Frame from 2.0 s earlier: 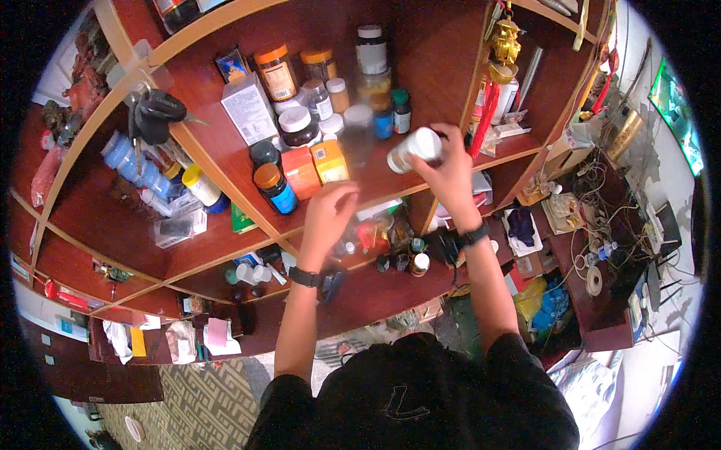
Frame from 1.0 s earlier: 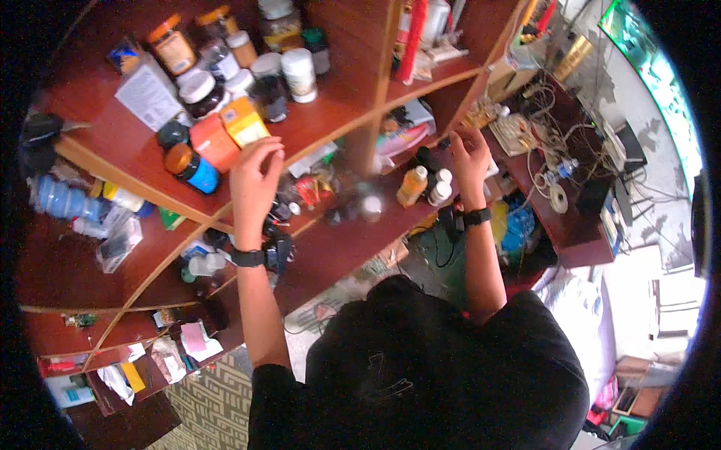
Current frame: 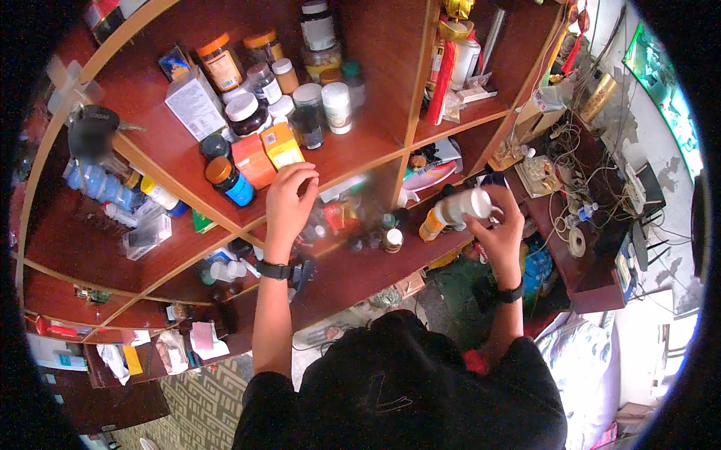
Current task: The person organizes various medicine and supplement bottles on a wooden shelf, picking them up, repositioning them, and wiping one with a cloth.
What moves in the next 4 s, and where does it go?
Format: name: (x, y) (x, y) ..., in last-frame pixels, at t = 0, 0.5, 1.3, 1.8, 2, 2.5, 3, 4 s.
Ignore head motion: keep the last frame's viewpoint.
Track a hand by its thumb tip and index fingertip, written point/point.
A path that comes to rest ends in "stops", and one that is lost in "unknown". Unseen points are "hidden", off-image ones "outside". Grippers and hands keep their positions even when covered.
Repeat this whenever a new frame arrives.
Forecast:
white bottle with pale green label: (463, 207) (361, 111) (358, 91) stops
white bottle with blue label: (463, 219) (463, 219) (463, 219) (463, 219) (463, 219) (472, 217) (479, 169) (380, 116)
left hand: (315, 180)/(313, 174) (314, 179)/(313, 173) (313, 178)/(311, 173) (329, 174)/(328, 164) (340, 154)/(337, 141) (346, 140)/(345, 126) (351, 153)/(352, 147) (374, 142)/(362, 139)
right hand: (466, 217)/(482, 189) (358, 118)/(367, 91) (350, 137)/(357, 116) (486, 198)/(489, 194) (464, 224)/(473, 203) (467, 218)/(476, 210) (477, 176)/(498, 151) (479, 202)/(479, 198)

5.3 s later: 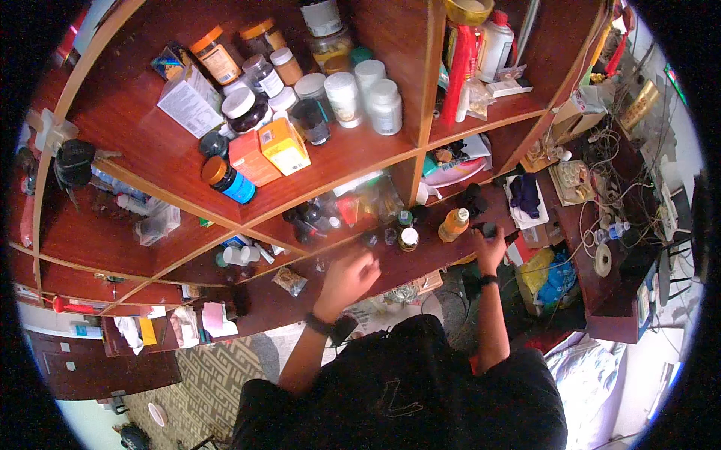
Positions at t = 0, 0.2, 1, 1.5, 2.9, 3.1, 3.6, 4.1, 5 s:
black bottle with white print: (486, 231) (489, 242) (360, 119) stops
black supplement bottle: (478, 207) (478, 207) (478, 207) (478, 207) (342, 145) (344, 140) (335, 123) stops
black supplement bottle: (470, 193) (470, 193) (470, 193) (470, 193) (470, 193) (470, 193) (470, 193) (470, 193) (536, 216)
left hand: (376, 266)/(367, 267) (335, 286)/(329, 287) (323, 299)/(317, 303) (351, 312)/(346, 312) (334, 319)/(331, 319) (327, 317)/(324, 317) (339, 312)/(336, 314) (366, 314)/(360, 315) (289, 168)/(302, 162)
right hand: (476, 233)/(492, 225) (481, 245)/(506, 234) (370, 133)/(379, 99) (515, 192)/(539, 175) (343, 156)/(355, 124) (348, 160)/(359, 122) (372, 159)/(395, 126) (494, 221)/(501, 209) (534, 215)/(560, 209)

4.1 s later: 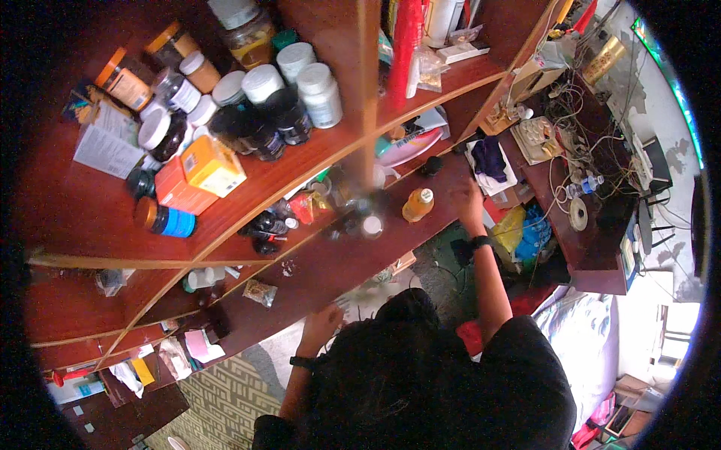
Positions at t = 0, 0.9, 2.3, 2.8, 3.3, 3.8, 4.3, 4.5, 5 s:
black supplement bottle: (430, 166) (506, 191) (236, 163) (244, 144) (238, 156) stops
amber bottle with white cap: (372, 227) (372, 227) (372, 227) (372, 227) (372, 227) (372, 224) (332, 233) (262, 217) (225, 54)
left hand: (342, 312)/(337, 314) (223, 190)/(236, 178) (225, 172)/(220, 153) (261, 157)/(241, 132) (252, 178)/(237, 158) (270, 297)/(267, 290) (271, 301)/(267, 294) (269, 301)/(265, 297) (246, 323)/(240, 317)
right hand: (458, 191)/(462, 178) (502, 185)/(530, 176) (272, 166)/(278, 155) (303, 149)/(307, 141) (340, 160)/(339, 152) (370, 232)/(375, 210) (336, 248)/(347, 195) (273, 233)/(285, 152) (216, 55)/(236, 7)

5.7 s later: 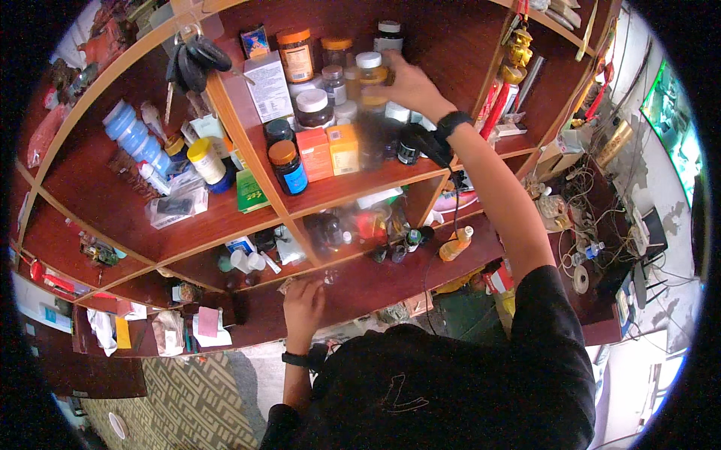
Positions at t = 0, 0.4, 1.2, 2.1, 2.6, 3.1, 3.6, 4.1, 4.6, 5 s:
green-capped bottle with white label: (413, 238) (413, 238) (409, 241) (439, 128) (396, 72) stops
slim dark blue bottle: (398, 253) (398, 253) (398, 253) (398, 253) (398, 253) (398, 253) (393, 255) (391, 267) (383, 276) (375, 286)
slim dark bottle with green label: (379, 254) (379, 254) (379, 254) (379, 254) (379, 254) (379, 254) (379, 255) (380, 268) (377, 285) (374, 301)
left hand: (318, 292)/(317, 285) (318, 301)/(317, 294) (321, 320)/(321, 315) (351, 297)/(352, 291) (337, 304)/(338, 296) (355, 293)/(356, 285) (380, 262)/(376, 243) (382, 274)/(381, 254) (383, 283)/(384, 267) (377, 291)/(368, 280)
right hand: (364, 90)/(382, 55) (363, 90)/(382, 65) (416, 246)/(411, 230) (445, 137)/(457, 116) (393, 63)/(397, 50) (432, 138)/(445, 116) (392, 261)/(394, 246) (394, 268)/(394, 257) (413, 250)/(423, 234) (426, 242)/(449, 224)

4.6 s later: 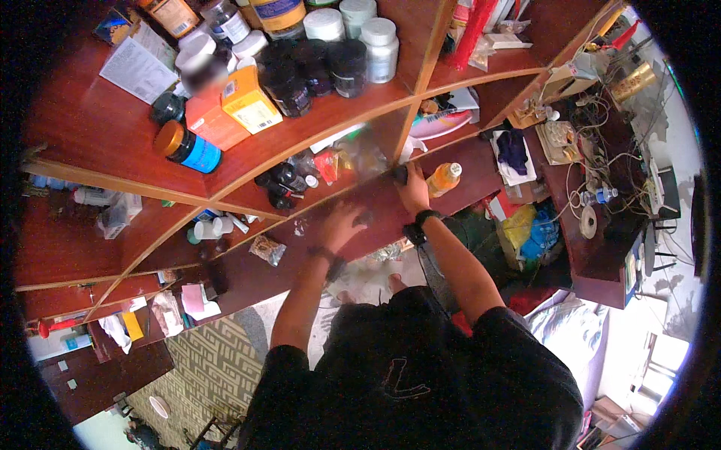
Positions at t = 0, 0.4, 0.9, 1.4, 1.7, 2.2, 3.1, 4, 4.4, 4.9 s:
large black bottle: (401, 175) (410, 183) outside outside stops
slim dark blue bottle: (362, 217) (348, 237) (281, 186) (243, 180) (269, 154) (290, 26) (279, 14) (251, 19) outside (202, 3)
slim dark bottle with green label: (352, 233) (348, 255) (287, 223) (230, 198) (251, 175) (185, 61) (194, 51) (184, 21) hidden hidden
left hand: (363, 226)/(363, 207) (350, 244)/(341, 230) (275, 199)/(271, 175) (258, 191)/(233, 168) (282, 173)/(253, 145) (218, 58)/(185, 37) (214, 58)/(181, 27) (188, 27)/(181, 4) (164, 30)/(173, 9) (165, 40)/(170, 8)
right hand: (396, 184)/(406, 165) (400, 191)/(429, 165) outside (353, 15)/outside (298, 170)/(273, 122) (276, 56)/(296, 22) (277, 35)/outside (249, 34)/outside (213, 18)/outside (208, 20)/outside

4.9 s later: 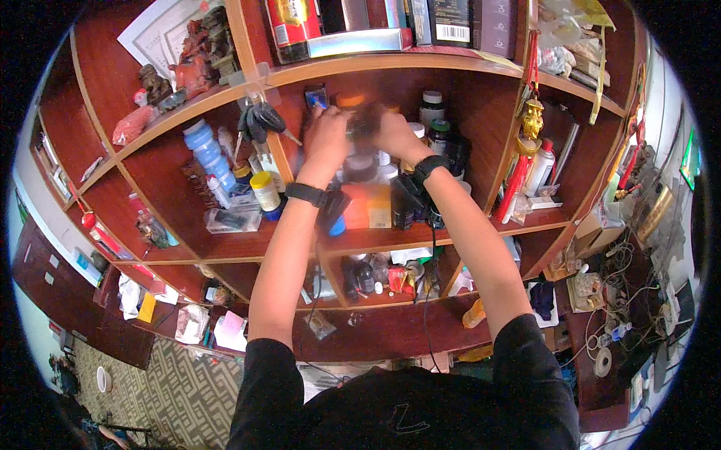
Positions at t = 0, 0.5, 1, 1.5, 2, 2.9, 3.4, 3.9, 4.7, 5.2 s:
orange drink bottle: (474, 314) (474, 314) (474, 314) (478, 309) (452, 313) (257, 200) stops
small clear snack packet: (321, 326) (321, 326) (321, 326) (321, 326) (321, 326) (321, 326) (316, 325) (373, 351) (292, 260) hidden
left hand: (340, 135)/(350, 115) (338, 132)/(346, 112) (333, 244)/(339, 236) (317, 314)/(324, 308) (391, 338)/(387, 312) (281, 212)/(254, 206) (284, 213)/(256, 204) (286, 215)/(261, 206) (267, 261)/(273, 251) (328, 254)/(314, 232)
right hand: (366, 138)/(371, 112) (362, 138)/(373, 119) (585, 221)/(571, 188) (480, 313)/(492, 302) (451, 319)/(463, 307) (387, 328)/(388, 318) (313, 333)/(308, 321) (366, 356)/(363, 350) (304, 264)/(299, 254) (343, 307)/(332, 297)

